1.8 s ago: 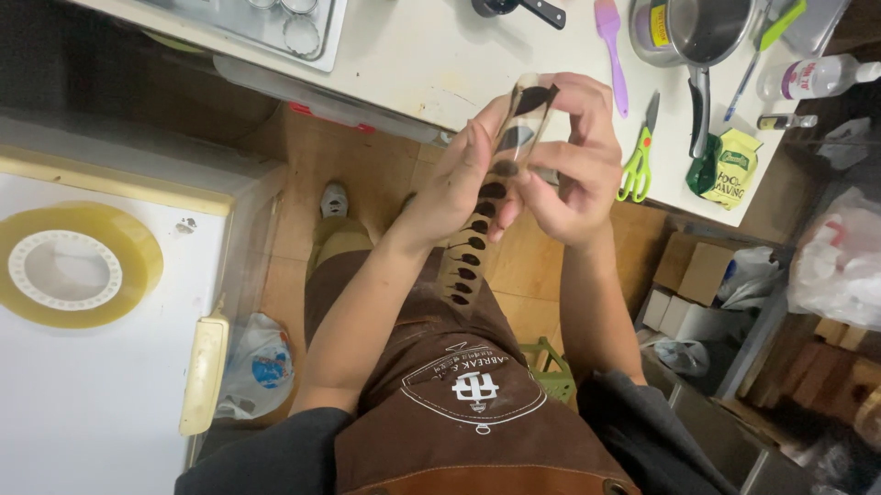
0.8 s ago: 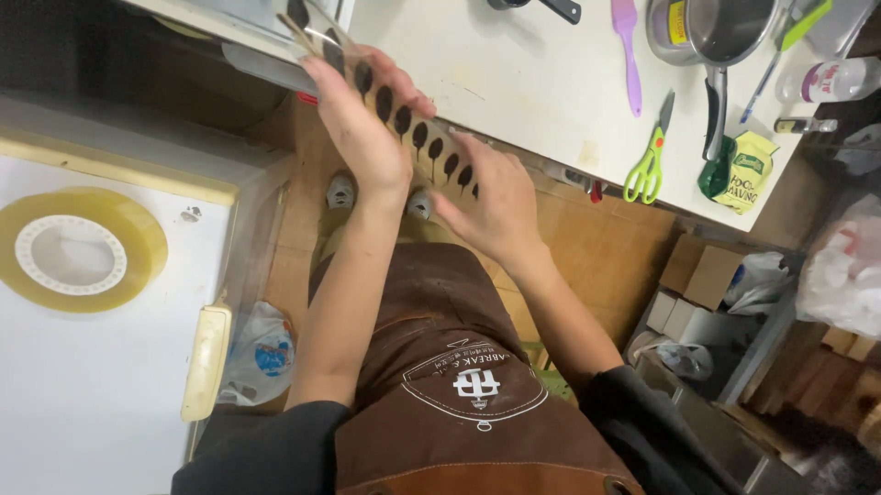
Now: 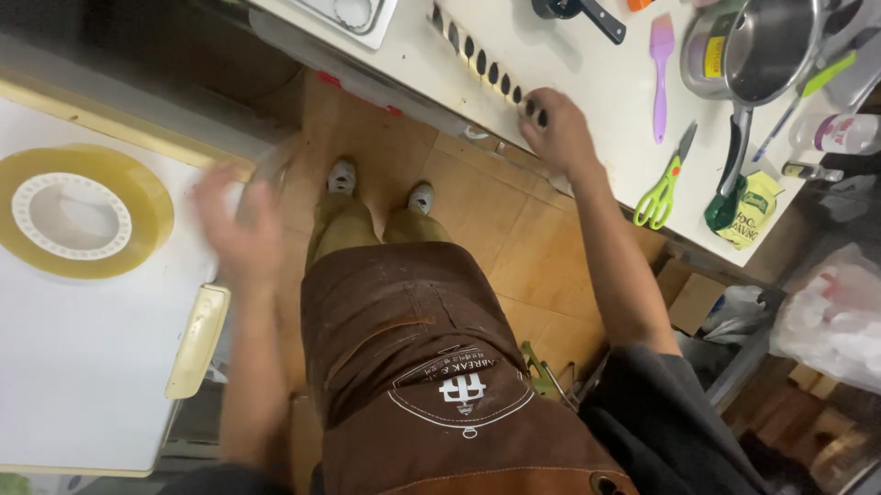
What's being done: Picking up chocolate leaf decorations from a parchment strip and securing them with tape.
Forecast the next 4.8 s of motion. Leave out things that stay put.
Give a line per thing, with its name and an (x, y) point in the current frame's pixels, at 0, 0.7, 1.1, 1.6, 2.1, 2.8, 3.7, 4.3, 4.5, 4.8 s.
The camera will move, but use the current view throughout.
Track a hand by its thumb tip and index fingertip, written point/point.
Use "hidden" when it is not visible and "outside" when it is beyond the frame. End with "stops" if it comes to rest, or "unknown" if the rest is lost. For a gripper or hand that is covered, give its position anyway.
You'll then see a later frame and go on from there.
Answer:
clear strip with chocolate leaves: (487, 69) (511, 72) stops
large yellowish tape roll: (81, 213) (347, 215) (391, 212) (423, 228) (462, 233) (477, 235) (515, 284) (588, 331) (614, 346) (632, 344)
left hand: (265, 180)/(236, 168) (389, 284)/(361, 249) (430, 284)/(406, 247) (446, 297)/(429, 260) (470, 306)/(456, 273) (486, 304)/(475, 271) (490, 335)/(498, 321) (545, 358)/(538, 355) (563, 362)/(560, 364) (546, 329)/(573, 334)
right hand: (524, 128)/(529, 101) (364, 269)/(349, 152) (416, 258)/(427, 193) (453, 243)/(459, 223) (489, 244)/(508, 228) (507, 247)/(516, 233) (538, 402)/(628, 359) (588, 465)/(730, 467) outside/(744, 491) outside/(760, 373)

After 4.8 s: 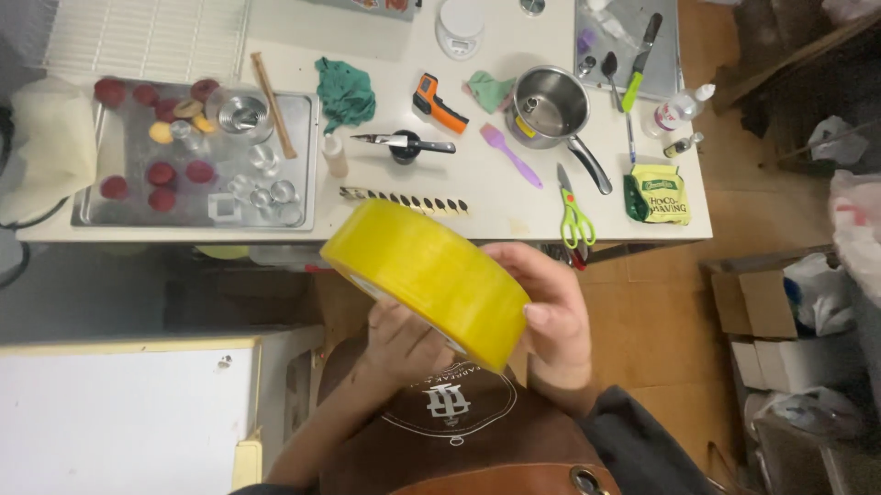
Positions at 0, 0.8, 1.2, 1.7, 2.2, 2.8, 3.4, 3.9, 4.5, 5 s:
large yellowish tape roll: (425, 282) (423, 251) (413, 258) (396, 271) (402, 272) (399, 273) (394, 276) (391, 283) (393, 284) (379, 273)
left hand: (439, 326)/(452, 317) (432, 303)/(443, 287) (423, 311)/(434, 295) (429, 327)/(422, 316) (423, 317)/(423, 319) (420, 319)/(424, 318) (416, 318)/(416, 324) (402, 338)/(418, 326) (398, 339)/(417, 322) (430, 331)/(399, 296)
right hand: (529, 313)/(481, 252) (507, 320)/(472, 266) (493, 326)/(452, 246) (441, 353)/(475, 269) (462, 351)/(486, 311) (453, 346)/(481, 281) (452, 348)/(478, 295) (470, 295)/(478, 297) (475, 293)/(482, 309) (467, 308)/(461, 317)

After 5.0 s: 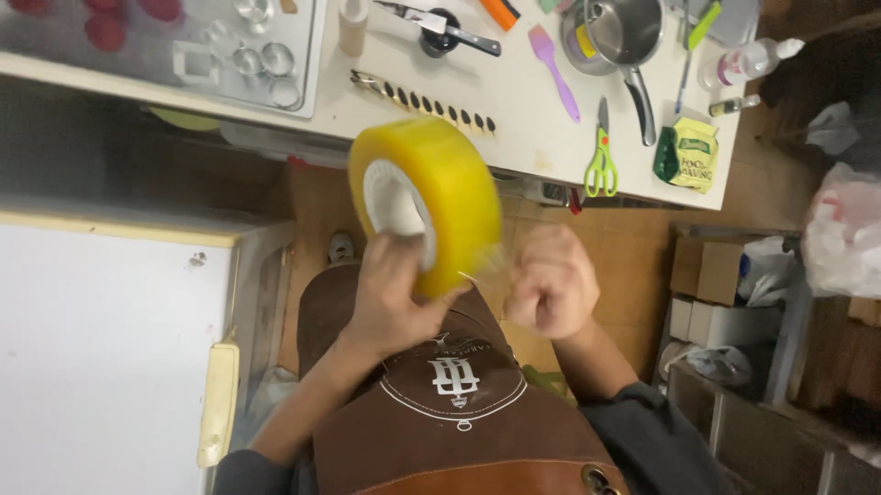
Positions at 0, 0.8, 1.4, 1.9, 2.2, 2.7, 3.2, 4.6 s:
large yellowish tape roll: (424, 206) (411, 259) (400, 219) (397, 224) (401, 225) (401, 226) (392, 222) (86, 318)
green-handled scissors: (602, 151) (602, 151) (602, 151) (605, 160) (543, 202) (457, 200) (600, 165) (614, 145)
piece of clear tape: hidden (412, 197) (407, 164) (403, 170) (407, 170) (409, 175) (408, 170) hidden
left hand: (468, 280)/(441, 237) (410, 226)/(395, 222) (401, 197)/(386, 186) (401, 203)/(384, 189) (409, 205)/(383, 199) (412, 204)/(389, 199) (407, 206)/(386, 198) (163, 323)/(85, 312)
right hand: (523, 266)/(522, 278) (413, 179)/(419, 176) (423, 148)/(441, 162) (600, 205)/(611, 199) (552, 230)/(547, 212) (484, 220)/(487, 215) (594, 195)/(606, 193) (469, 158)/(501, 92)

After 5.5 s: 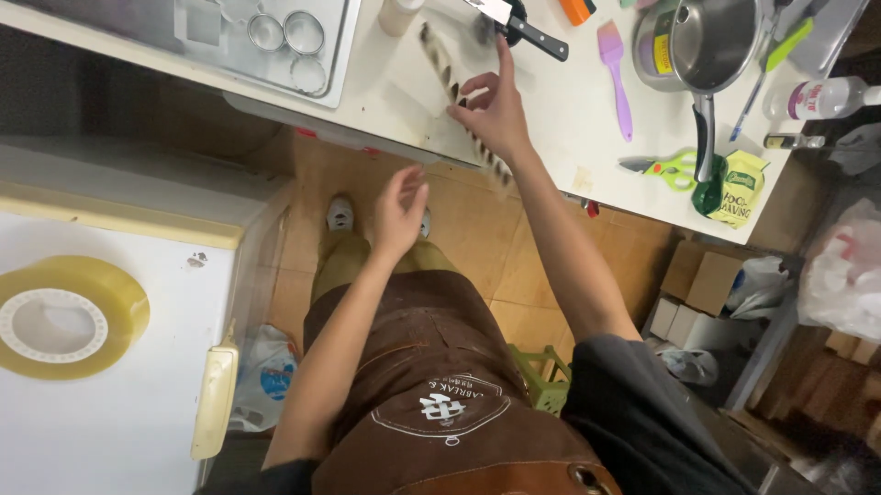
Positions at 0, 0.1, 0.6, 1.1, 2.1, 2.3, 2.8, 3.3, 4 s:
clear strip with chocolate leaves: (464, 107) (463, 111) (474, 133) (446, 130) (483, 139) (484, 141) (486, 139) (469, 141) (434, 141)
piece of clear tape: hidden hidden hidden (505, 184) (522, 198) (518, 198) (528, 203) (543, 223) (508, 246)
left hand: (427, 190)/(421, 168) (442, 169)/(437, 147) (458, 174)/(471, 159) (462, 141)/(463, 119) (509, 153)/(486, 100) (512, 154)/(490, 101) (521, 167)/(514, 119) (505, 170)/(498, 111) (452, 171)/(457, 104)
right hand: (453, 110)/(502, 35) (458, 111)/(504, 44) (481, 117)/(518, 74) (515, 199)/(523, 200) (516, 227)/(525, 228) (523, 228)/(532, 231) (531, 210)/(554, 237) (517, 238)/(553, 228) (484, 276)/(590, 178)

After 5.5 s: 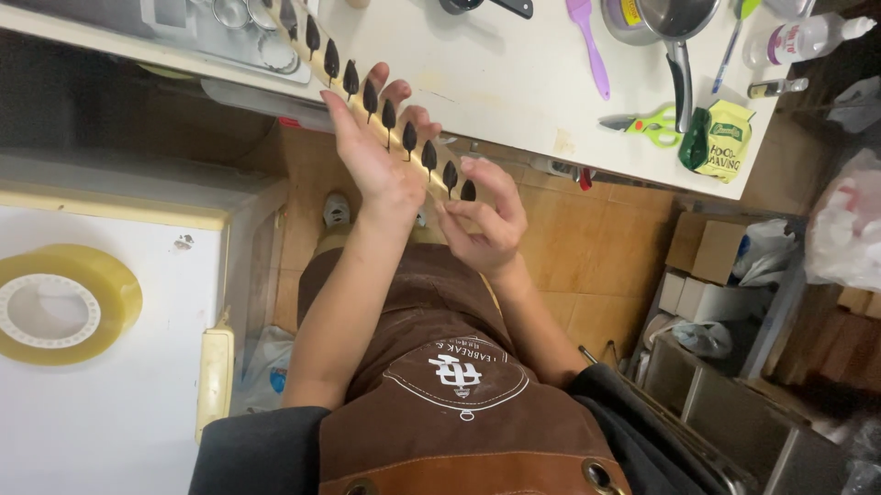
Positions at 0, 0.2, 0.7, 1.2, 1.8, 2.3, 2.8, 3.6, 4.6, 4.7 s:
clear strip with chocolate leaves: (373, 99) (358, 102) (350, 107) (371, 102) (356, 102) (365, 103) (367, 106) (403, 113) (384, 112) (372, 104)
piece of clear tape: (440, 209) (447, 196) (439, 194) (431, 170) (431, 170) (437, 174) (431, 183) (434, 174) hidden hidden
left hand: (321, 96)/(378, 69) (314, 103)/(365, 71) (318, 106)/(357, 78) (336, 99)/(383, 73) (330, 103)/(364, 65) (345, 114)/(385, 74) (338, 108)/(383, 72) (402, 126)/(430, 90) (360, 106)/(397, 72) (370, 111)/(381, 67)
right hand: (435, 204)/(449, 209) (442, 196)/(451, 200) (437, 200)/(450, 202) (451, 186)/(465, 188) (451, 175)/(459, 181) (459, 173)/(464, 177) (451, 187)/(451, 174) (443, 174)/(440, 177) (436, 183)/(419, 172) (404, 222)/(409, 169)

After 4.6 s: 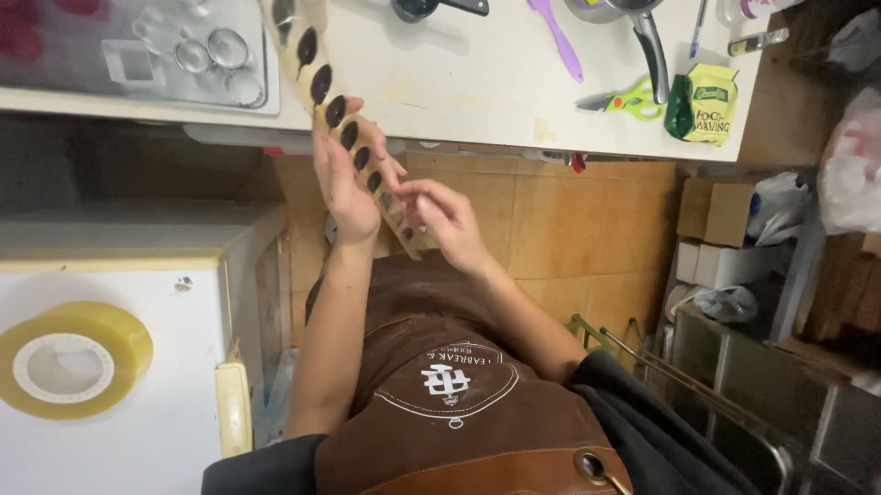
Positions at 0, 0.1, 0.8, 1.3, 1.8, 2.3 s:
clear strip with chocolate leaves: (350, 138) (338, 131) (452, 154) (620, 304) (639, 313) (648, 322)
left hand: (321, 138)/(354, 99) (333, 141)/(339, 95) (427, 138)/(472, 139) (636, 257)/(665, 262) (668, 272)/(686, 275) (693, 290)/(697, 255)
right hand: (414, 196)/(397, 188) (389, 238)/(387, 186) (459, 249)/(468, 235) (574, 365)/(574, 358) (587, 369)/(586, 365) (589, 370)/(595, 368)

